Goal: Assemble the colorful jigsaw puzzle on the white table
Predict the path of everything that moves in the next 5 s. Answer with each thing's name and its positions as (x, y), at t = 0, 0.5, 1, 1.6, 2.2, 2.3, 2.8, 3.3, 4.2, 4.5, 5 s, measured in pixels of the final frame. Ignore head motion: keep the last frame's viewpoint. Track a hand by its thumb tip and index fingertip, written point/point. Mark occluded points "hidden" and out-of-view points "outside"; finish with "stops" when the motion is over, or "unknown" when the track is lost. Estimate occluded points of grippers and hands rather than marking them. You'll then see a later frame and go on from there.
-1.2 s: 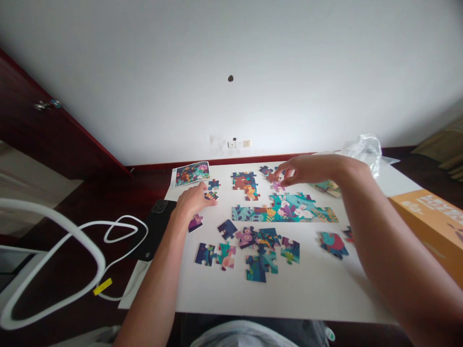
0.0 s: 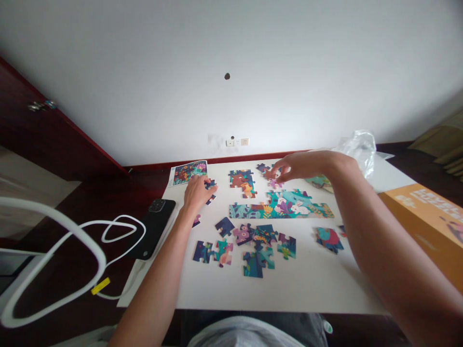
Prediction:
red and teal puzzle piece: (328, 239) (328, 239) (328, 239) (328, 239) (328, 239) (328, 239) (328, 239) (328, 239) (328, 239) (328, 239) (318, 233)
red and navy puzzle piece: (342, 230) (342, 230) (342, 230) (342, 230) (342, 230) (342, 230) (342, 230) (360, 241) (334, 241) (331, 241) (355, 241)
purple and pink puzzle piece: (242, 233) (242, 233) (240, 235) (211, 229) stops
left hand: (215, 186)/(209, 184) (214, 180)/(213, 182) (212, 177)/(212, 180) (211, 176)/(212, 180) (234, 188)/(233, 192) (235, 188)/(233, 192) (238, 190)/(236, 194) (239, 191)/(236, 195) (237, 190)/(235, 194) (225, 182)/(224, 186) (225, 183)/(224, 186)
right hand: (278, 183)/(272, 179) (261, 208)/(255, 202) (249, 242)/(239, 230) (238, 218)/(231, 211) (300, 245)/(290, 239) (336, 237)/(328, 226) (363, 248)/(352, 235) (351, 245)/(356, 236) (328, 252)/(326, 229) (327, 245)/(320, 225) (324, 235)/(318, 218)

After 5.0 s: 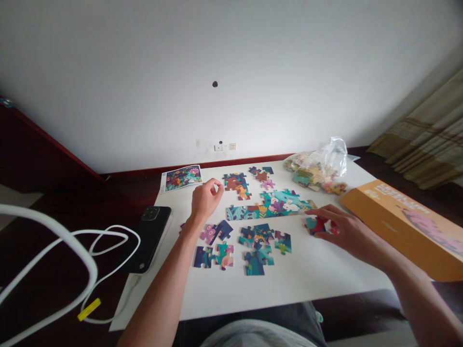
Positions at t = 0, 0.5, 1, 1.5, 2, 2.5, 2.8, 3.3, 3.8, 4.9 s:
red and teal puzzle piece: (315, 225) (258, 187) (245, 194) (218, 196) (232, 198) stops
joined puzzle section with bear picture: (237, 185) (237, 185) (237, 185) (237, 185) (237, 185) (237, 185) (239, 183) (241, 184) (242, 185) (246, 187)
left hand: (221, 187)/(221, 190) (223, 186)/(223, 188) (241, 196)/(240, 190) (217, 189)/(220, 187) (231, 193)/(234, 189) (236, 206)/(236, 204) (233, 204)/(235, 203) (228, 201)/(235, 203) (229, 201)/(234, 202) (237, 200)/(240, 191)
right hand: (314, 229)/(307, 214) (255, 188)/(254, 181) (242, 198)/(241, 189) (247, 193)/(242, 189) (247, 197)/(240, 197) (251, 194)/(243, 194) (254, 196)/(249, 196) (260, 194)/(252, 194) (261, 194)/(252, 192) (263, 197)/(256, 198)

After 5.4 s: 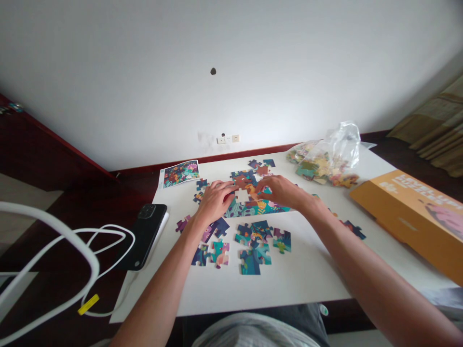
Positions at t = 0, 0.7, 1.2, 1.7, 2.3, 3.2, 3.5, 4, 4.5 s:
brown puzzle piece: (263, 171) (263, 171) (263, 171) hidden hidden (277, 168) (277, 167) (255, 179) (244, 187)
navy and purple puzzle piece: (254, 164) (254, 164) (254, 164) (254, 164) (253, 164) (269, 164) stops
left hand: (234, 194)/(239, 188) (235, 196)/(239, 188) (245, 201)/(249, 192) (254, 212)/(258, 198) (253, 211)/(257, 198) (254, 212)/(257, 199) (255, 210)/(258, 199) (227, 183)/(232, 184) (240, 187)/(239, 189)
right hand: (260, 195)/(257, 194) (259, 196)/(254, 193) (263, 193)/(255, 193) (265, 177)/(258, 172) (260, 172)/(252, 167) (276, 170)/(269, 164) (273, 167)/(269, 161) (257, 179)/(257, 172) (250, 188)/(247, 182)

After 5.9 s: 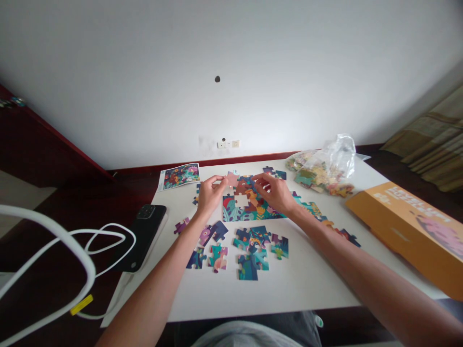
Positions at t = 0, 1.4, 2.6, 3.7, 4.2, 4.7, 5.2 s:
brown puzzle piece: (231, 180) (245, 188) (241, 198) stops
left hand: (229, 179)/(227, 182) (246, 191)/(246, 187) (234, 194)/(240, 190) (239, 198)/(242, 193) (239, 199)/(242, 193) (237, 198)/(240, 194) (247, 207)/(247, 191)
right hand: (257, 185)/(253, 181) (248, 193)/(246, 193) (245, 200)/(240, 196) (247, 203)/(240, 200) (261, 197)/(255, 190) (260, 199)/(254, 189) (282, 177)/(279, 176)

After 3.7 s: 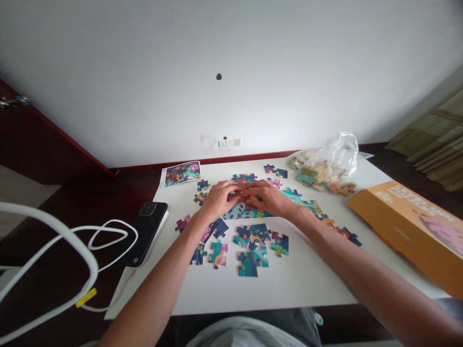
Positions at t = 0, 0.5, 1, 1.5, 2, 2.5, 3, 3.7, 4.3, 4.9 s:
light pink puzzle piece: (275, 182) (275, 182) (275, 182) (275, 182) (273, 182) (270, 176) (291, 211) (298, 226) stops
navy and orange puzzle piece: (200, 199) (200, 199) (200, 199) (200, 199) (200, 199) (200, 199) (200, 199) (202, 197) (222, 189) (223, 189)
left hand: (239, 196)/(242, 190) (239, 197)/(242, 191) (238, 196)/(240, 192) (247, 205)/(247, 189) (248, 205)/(248, 189) (232, 179)/(235, 172) (191, 170)/(193, 172) (203, 203)/(200, 184) (222, 195)/(225, 184) (223, 193)/(228, 188)
right hand: (247, 200)/(241, 198) (261, 195)/(256, 188) (261, 197)/(255, 187) (282, 175)/(280, 174) (273, 183)/(275, 179) (274, 175)/(274, 175) (282, 205)/(282, 206) (281, 192)/(280, 193) (274, 182)/(269, 183) (273, 181)/(268, 182)

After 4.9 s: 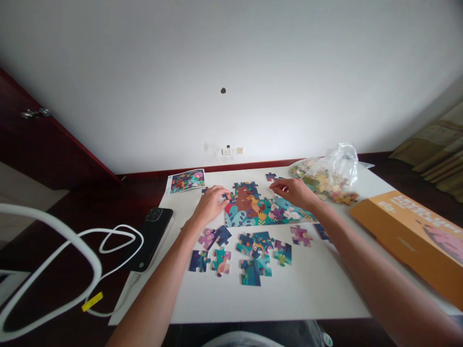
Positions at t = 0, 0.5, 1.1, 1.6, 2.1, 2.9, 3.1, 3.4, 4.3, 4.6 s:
red and navy puzzle piece: (347, 247) (347, 247) (347, 247) (347, 247) (347, 247) (347, 247) (347, 247) (347, 247) (358, 252) (305, 211)
navy and orange puzzle piece: (227, 197) (228, 196) (229, 196) (229, 196) (227, 193) (223, 190) (216, 186) stops
left hand: (227, 200)/(231, 195) (228, 200)/(233, 198) (224, 198)/(235, 198) (226, 198)/(234, 198) (226, 200)/(232, 188) (217, 190)/(226, 185) (211, 188)/(220, 182) (207, 185)/(215, 178) stops
right hand: (275, 189)/(271, 190) (275, 190)/(270, 191) (274, 191)/(269, 193) (269, 195)/(264, 195) (273, 190)/(267, 191) (275, 189)/(269, 190) (285, 179)/(280, 179) (322, 178)/(317, 174) (352, 249)/(348, 249) (306, 209)/(309, 212)

